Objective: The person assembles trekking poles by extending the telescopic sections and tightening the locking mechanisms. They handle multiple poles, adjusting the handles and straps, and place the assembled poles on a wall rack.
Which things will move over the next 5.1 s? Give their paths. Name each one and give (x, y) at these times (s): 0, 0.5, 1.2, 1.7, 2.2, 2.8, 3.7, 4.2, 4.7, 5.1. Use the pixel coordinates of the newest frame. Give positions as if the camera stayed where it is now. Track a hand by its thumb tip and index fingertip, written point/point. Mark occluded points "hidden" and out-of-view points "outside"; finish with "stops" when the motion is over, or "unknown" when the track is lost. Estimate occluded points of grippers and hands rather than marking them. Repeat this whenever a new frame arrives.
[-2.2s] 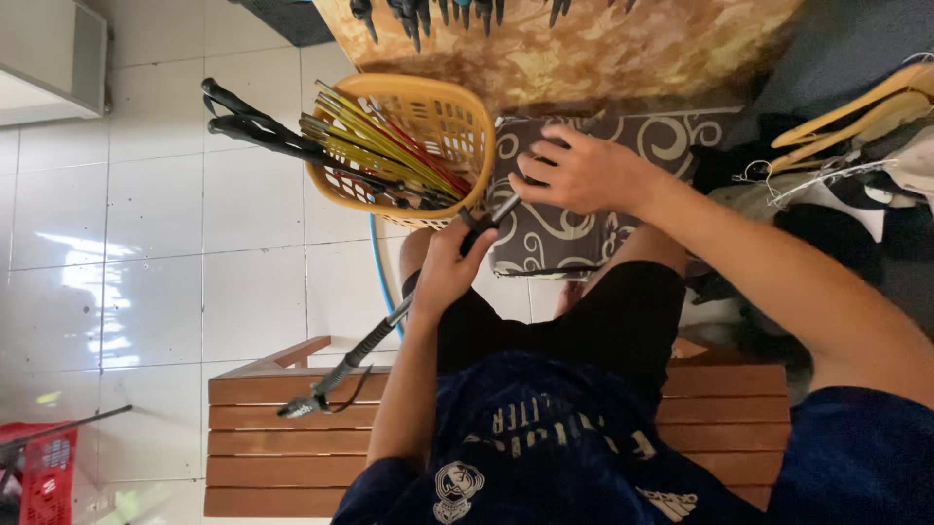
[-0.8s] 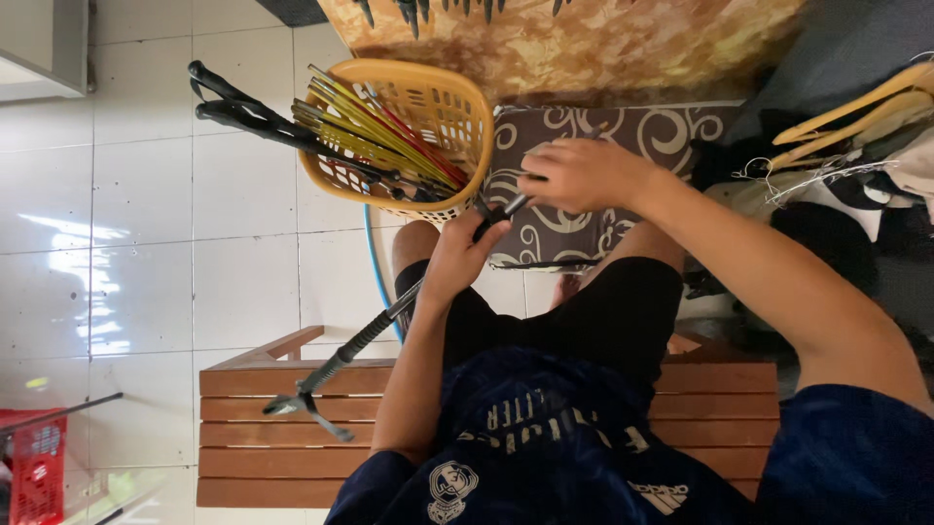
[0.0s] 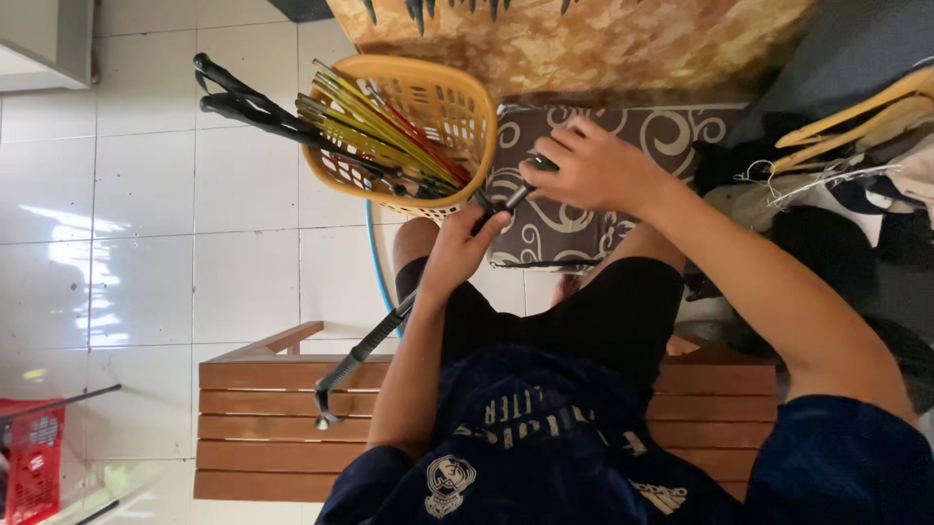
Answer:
black trekking pole with wrist strap: (423, 287) (425, 291) (431, 293) (418, 308) (420, 298) (429, 298) (427, 290) (435, 285) (467, 251) (466, 242)
left hand: (506, 215)/(493, 234) (514, 218)/(502, 238) (525, 210)/(505, 232) (515, 218)/(507, 238) (520, 213)/(508, 234) (524, 213)/(515, 232) (528, 216)/(517, 216) (525, 211)/(510, 231) (500, 175)/(506, 202) (507, 161)/(512, 198)
right hand: (527, 194)/(533, 168) (529, 198)/(541, 170) (536, 198)/(537, 170) (536, 205)/(538, 185) (543, 197)/(540, 180) (543, 196)/(544, 182) (533, 198)/(531, 185) (536, 187)/(529, 184) (523, 169)/(522, 145) (515, 175)/(527, 175)

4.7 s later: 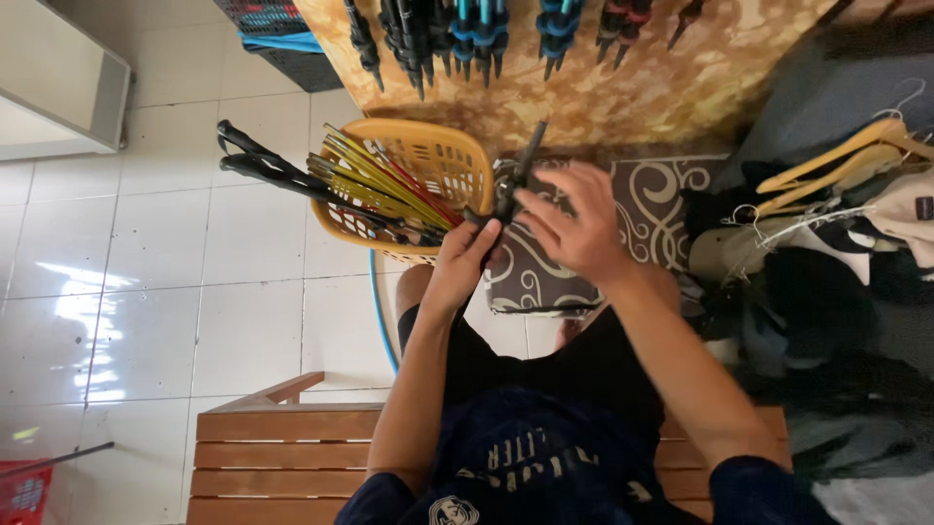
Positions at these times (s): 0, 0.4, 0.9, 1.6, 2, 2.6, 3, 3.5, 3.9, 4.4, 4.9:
black trekking pole with wrist strap: (467, 292) (466, 284) (467, 280) (466, 283) (466, 284) (466, 287) (467, 289) (472, 284) (482, 285) (486, 286) (492, 289)
left hand: (496, 221)/(503, 246) (503, 210)/(508, 243) (506, 206)/(508, 231) (504, 213)/(505, 228) (503, 214)/(504, 232) (505, 215)/(509, 227) (508, 222)/(508, 227) (508, 225)/(510, 218) (526, 236)/(510, 217) (535, 243)/(520, 232) (543, 247)/(526, 239)
right hand: (517, 216)/(515, 195) (510, 221)/(521, 221) (513, 216)/(522, 212) (513, 220)/(524, 221) (514, 226)/(529, 239) (513, 225)/(520, 217) (520, 230)/(523, 226) (518, 229)/(523, 213) (516, 234)/(521, 209) (555, 240)/(535, 204) (559, 247)/(538, 206)

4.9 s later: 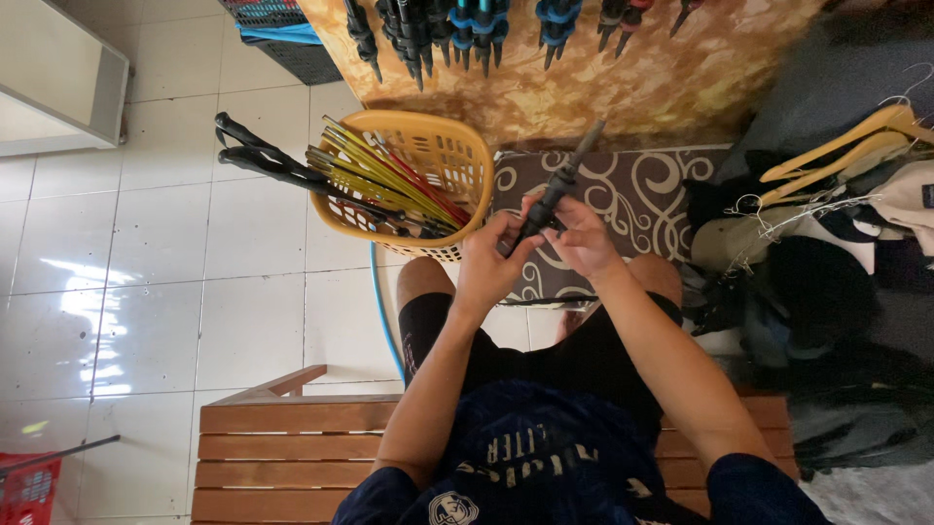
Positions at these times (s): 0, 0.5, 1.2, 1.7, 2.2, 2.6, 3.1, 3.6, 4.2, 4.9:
black trekking pole with wrist strap: (492, 281) (492, 281) (504, 294) (480, 281) (481, 284) (483, 286) (484, 287) (479, 282) (466, 282) (380, 272)
left hand: (543, 239)/(526, 231) (534, 234)/(526, 228) (541, 257)/(543, 232) (524, 224)/(524, 217) (529, 224)/(526, 212) (529, 225)/(523, 209) (527, 226)/(522, 210) (521, 222)/(517, 212) (506, 221)/(514, 189) (499, 232)/(480, 219)
right hand: (559, 239)/(538, 197) (555, 234)/(533, 198) (588, 238)/(551, 202) (521, 217)/(528, 193) (518, 202)/(523, 190) (515, 204)/(521, 193) (513, 203)/(522, 196) (513, 202)/(522, 188) (545, 188)/(542, 166) (510, 230)/(511, 200)

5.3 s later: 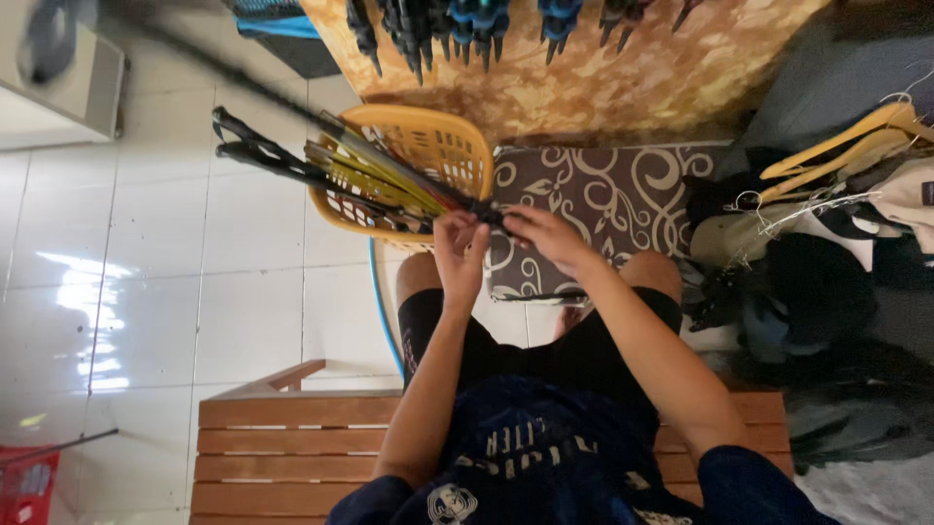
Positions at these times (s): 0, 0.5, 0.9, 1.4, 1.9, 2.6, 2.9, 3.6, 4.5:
black trekking pole with wrist strap: (339, 133) (462, 99) (453, 118) (467, 117) (482, 120) (453, 132) (461, 144) (492, 168) (504, 172)
left hand: (482, 226)/(463, 224) (497, 216)/(491, 191) (494, 208)/(488, 181) (509, 219)/(485, 195) (510, 225)/(482, 201) (455, 161)/(459, 141) (467, 173)/(468, 166) (499, 194)/(481, 182) (509, 166)/(499, 158)
right hand: (510, 222)/(501, 216) (520, 213)/(502, 235) (512, 225)/(493, 243) (485, 205)/(488, 178) (483, 206)/(487, 186) (481, 232)/(477, 200) (475, 234)/(474, 197) (489, 177)/(497, 151) (505, 185)/(504, 169)

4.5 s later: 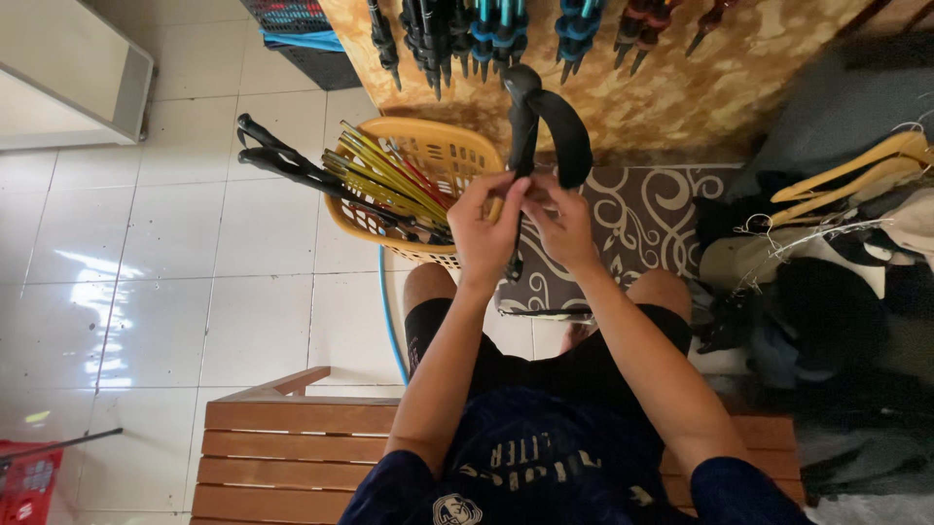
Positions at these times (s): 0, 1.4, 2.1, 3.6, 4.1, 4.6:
black trekking pole with wrist strap: (518, 187) (509, 196) (509, 226) (505, 254) (516, 254) (513, 247)
left hand: (525, 181)/(514, 173) (509, 186)/(485, 153) (512, 203)/(515, 176) (493, 220)/(502, 221) (499, 217)/(498, 227) (513, 219)/(509, 212)
right hand: (519, 199)/(518, 183) (507, 209)/(510, 190) (541, 199)/(542, 167) (523, 181)/(523, 174) (535, 201)/(532, 192) (547, 197)/(537, 185)

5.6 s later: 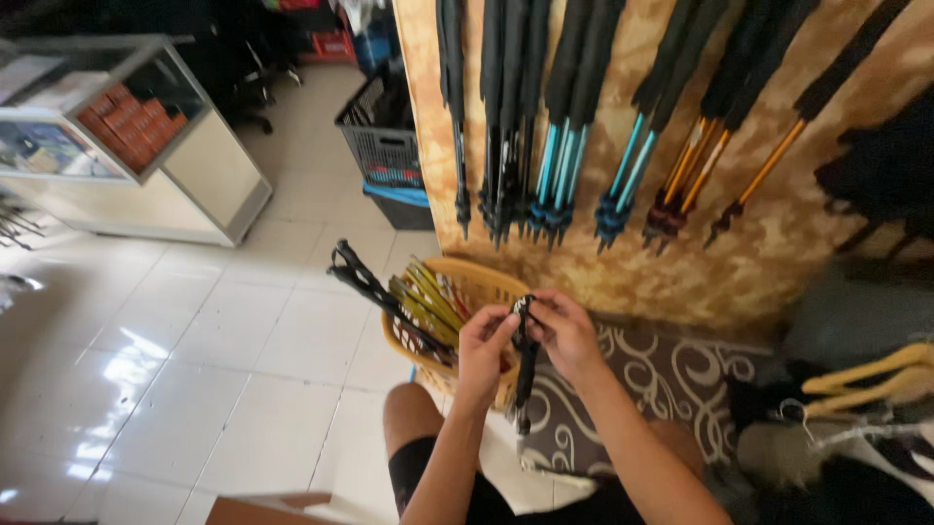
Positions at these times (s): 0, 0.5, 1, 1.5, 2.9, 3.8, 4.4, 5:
black trekking pole with wrist strap: (525, 373) (503, 331) (489, 300) (486, 270) (447, 85) (444, 68) stops
left hand: (515, 317)/(513, 314) (487, 248)/(487, 243) (486, 208)/(487, 209) (473, 165)/(477, 169) outside (458, 114)/(452, 88) (453, 216)/(446, 199) (438, 290)/(435, 278)
right hand: (531, 304)/(530, 295) (500, 235)/(500, 224) (488, 143)/(483, 131) (473, 113)/(473, 88) outside (451, 97)/(452, 83) (448, 209)/(450, 198) (436, 283)/(437, 277)

